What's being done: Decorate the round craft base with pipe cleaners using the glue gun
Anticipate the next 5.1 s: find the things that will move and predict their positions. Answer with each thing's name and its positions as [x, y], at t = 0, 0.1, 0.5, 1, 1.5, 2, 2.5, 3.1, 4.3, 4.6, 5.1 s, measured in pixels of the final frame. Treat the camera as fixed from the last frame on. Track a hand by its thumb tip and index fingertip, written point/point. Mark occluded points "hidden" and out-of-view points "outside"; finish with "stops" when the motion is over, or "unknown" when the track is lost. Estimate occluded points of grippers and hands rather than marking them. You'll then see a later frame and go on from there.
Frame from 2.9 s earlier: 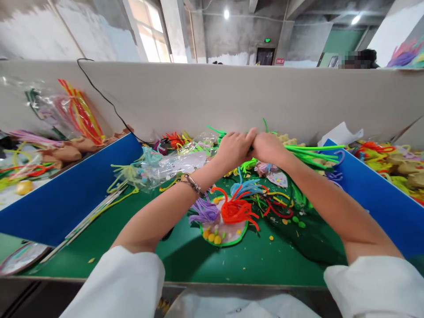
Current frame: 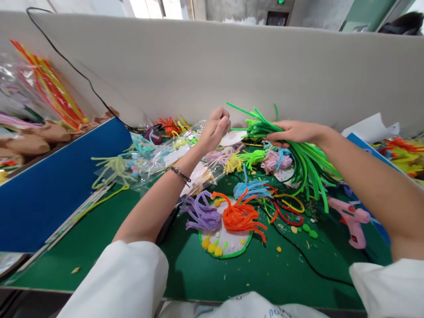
bundle of green pipe cleaners: [291, 146] [294, 147] [300, 155] [315, 157] [329, 167] [335, 161] [336, 168] [341, 185] [324, 185] [331, 193] [318, 189]
clear plastic bag: [169, 163] [169, 163] [169, 163] [169, 163] [169, 163] [169, 163] [169, 163] [169, 163] [183, 176] [184, 177] [182, 174]
left hand: [226, 116]/[230, 135] [224, 114]/[231, 134] [231, 115]/[232, 124] [227, 72]/[227, 110] [246, 94]/[241, 120] [223, 59]/[237, 112] [206, 75]/[222, 105] [224, 89]/[223, 116] [260, 140]/[246, 143] [265, 149]/[249, 146] [253, 133]/[242, 143]
right hand: [263, 141]/[270, 142] [264, 144]/[273, 144] [262, 154]/[271, 152] [270, 158]/[295, 157] [263, 162]/[278, 163] [267, 160]/[260, 144] unknown

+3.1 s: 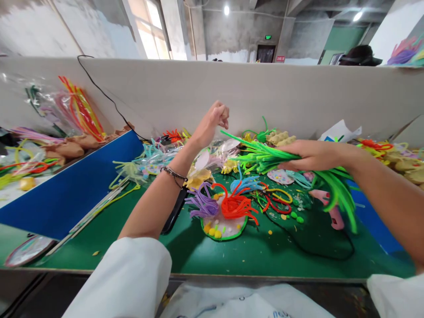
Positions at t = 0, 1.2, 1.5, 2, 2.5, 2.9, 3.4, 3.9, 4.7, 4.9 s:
bundle of green pipe cleaners: [298, 161] [290, 164] [295, 168] [287, 168] [276, 146] [263, 154] [257, 149] [283, 157] [299, 151] [302, 151]
clear plastic bag: [192, 159] [193, 158] [194, 158] [191, 160] [181, 170] stops
left hand: [218, 103]/[219, 121] [240, 131]/[235, 139] [244, 136]/[238, 141] [238, 129]/[234, 140] [259, 144]/[254, 122] [251, 118]/[254, 127] [244, 110]/[251, 113] [240, 144]/[243, 147] [222, 149]/[223, 153] [221, 150]/[224, 154]
right hand: [275, 170]/[272, 168] [260, 158]/[272, 165] [259, 155]/[268, 164] [258, 159]/[266, 162] [262, 130]/[264, 141] [255, 143]/[251, 133] [240, 130]/[238, 136] [255, 137]/[251, 137] [266, 158]/[265, 154] [265, 160]/[264, 159]

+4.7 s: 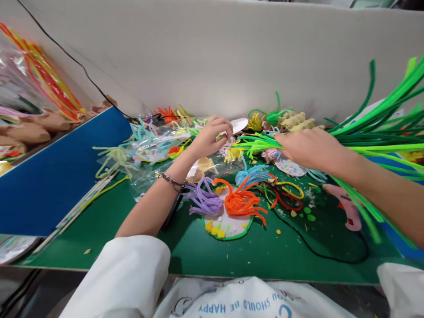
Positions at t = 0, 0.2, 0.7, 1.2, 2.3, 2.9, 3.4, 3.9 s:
bundle of green pipe cleaners: [328, 144] [334, 145] [330, 139] [324, 138] [321, 137] [328, 144] [319, 137] [317, 140]
clear plastic bag: [172, 159] [173, 159] [182, 162] [180, 161] [184, 164] stops
left hand: [226, 137]/[227, 142] [225, 138]/[228, 142] [236, 138]/[237, 142] [236, 133]/[231, 139] [255, 139]/[260, 139] [250, 131]/[254, 135] [256, 131]/[260, 141] [253, 130]/[256, 124]
right hand: [281, 150]/[280, 143] [281, 153]/[277, 151] [272, 149]/[267, 151] [269, 149]/[264, 148] [269, 147]/[262, 143] [267, 146]/[262, 144] [261, 151]/[254, 149] [262, 148]/[256, 146]

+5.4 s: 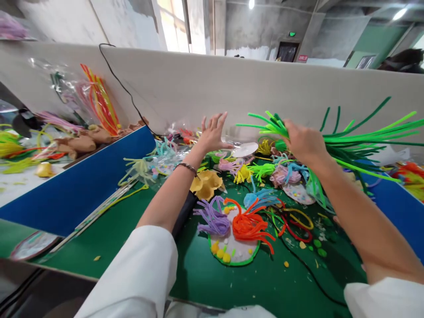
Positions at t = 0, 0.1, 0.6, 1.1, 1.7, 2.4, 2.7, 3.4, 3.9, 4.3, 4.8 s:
bundle of green pipe cleaners: [326, 144] [324, 145] [314, 143] [305, 155] [294, 162] [300, 162] [292, 165] [289, 178] [302, 180] [321, 180] [322, 185]
clear plastic bag: [195, 146] [190, 145] [183, 152] [152, 119] [229, 132] [234, 130] [228, 140] [211, 176] [214, 181] [211, 181] [210, 182]
left hand: [234, 147]/[228, 113] [218, 134]/[207, 110] [173, 156]/[174, 148] [103, 107]/[98, 108] [190, 144]/[191, 146] [201, 147]/[198, 150] [197, 147]/[194, 149] [245, 164]/[247, 177] [245, 168]/[241, 176] [257, 180]/[255, 183] [255, 177]/[253, 178]
right hand: [282, 132]/[284, 122] [286, 127]/[288, 117] [277, 122]/[281, 115] [265, 136]/[270, 129] [274, 137]/[275, 144] [287, 137]/[278, 138] [282, 132]/[280, 140] [258, 166]/[264, 161] [279, 178]/[287, 176] [291, 170]/[288, 164] [287, 183]/[286, 175]

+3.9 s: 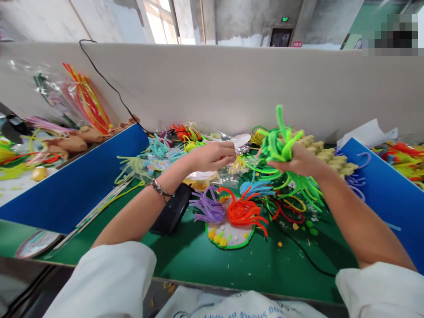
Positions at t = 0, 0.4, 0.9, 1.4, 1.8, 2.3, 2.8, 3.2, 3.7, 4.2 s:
bundle of green pipe cleaners: [288, 163] [306, 162] [311, 169] [325, 167] [319, 171] [364, 161] [301, 161] [291, 160] stops
clear plastic bag: [205, 172] [204, 173] [203, 173] [202, 173] [202, 174] [185, 181] stops
single green pipe cleaner: hidden hidden hidden hidden hidden [191, 87] [281, 158] [343, 178] [266, 144] [271, 153]
left hand: [234, 157]/[232, 166] [248, 169]/[246, 172] [244, 165]/[243, 167] [244, 167]/[243, 168] [253, 161]/[246, 165] [146, 106]/[149, 123] [271, 176]/[264, 180] [262, 190]/[253, 191] [262, 197]/[252, 204] [260, 201]/[248, 210]
right hand: [266, 164]/[275, 161] [279, 156]/[276, 151] [278, 171]/[278, 163] [289, 166]/[288, 159] [283, 169]/[285, 158] [327, 129]/[335, 138] [304, 118]/[289, 119] [296, 121]/[280, 130] [295, 127]/[280, 134] [288, 135]/[276, 135]

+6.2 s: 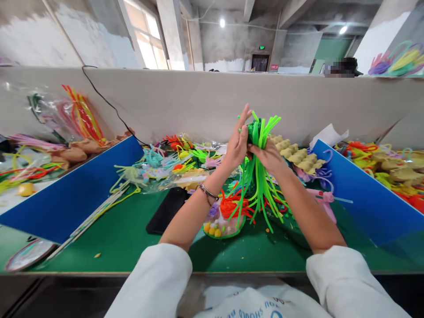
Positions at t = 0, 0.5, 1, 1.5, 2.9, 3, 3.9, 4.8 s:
bundle of green pipe cleaners: [260, 163] [258, 165] [256, 148] [290, 136] [271, 166] [264, 170] [277, 168] [277, 166]
clear plastic bag: [176, 181] [176, 181] [176, 181] [176, 181] [188, 174] [188, 173] [190, 169] [198, 168]
left hand: [250, 123]/[251, 105] [279, 145]/[253, 106] [260, 103]/[260, 105] [254, 121]/[253, 90] [230, 172]/[225, 160] [232, 172]/[228, 159] [249, 178]/[244, 158] [241, 178]/[242, 146]
right hand: [243, 144]/[249, 153] [239, 141]/[240, 143] [238, 142]/[241, 126] [260, 115]/[255, 105] [244, 163]/[243, 160] [241, 164]/[241, 161] [243, 170]/[242, 170] [237, 174]/[236, 171]

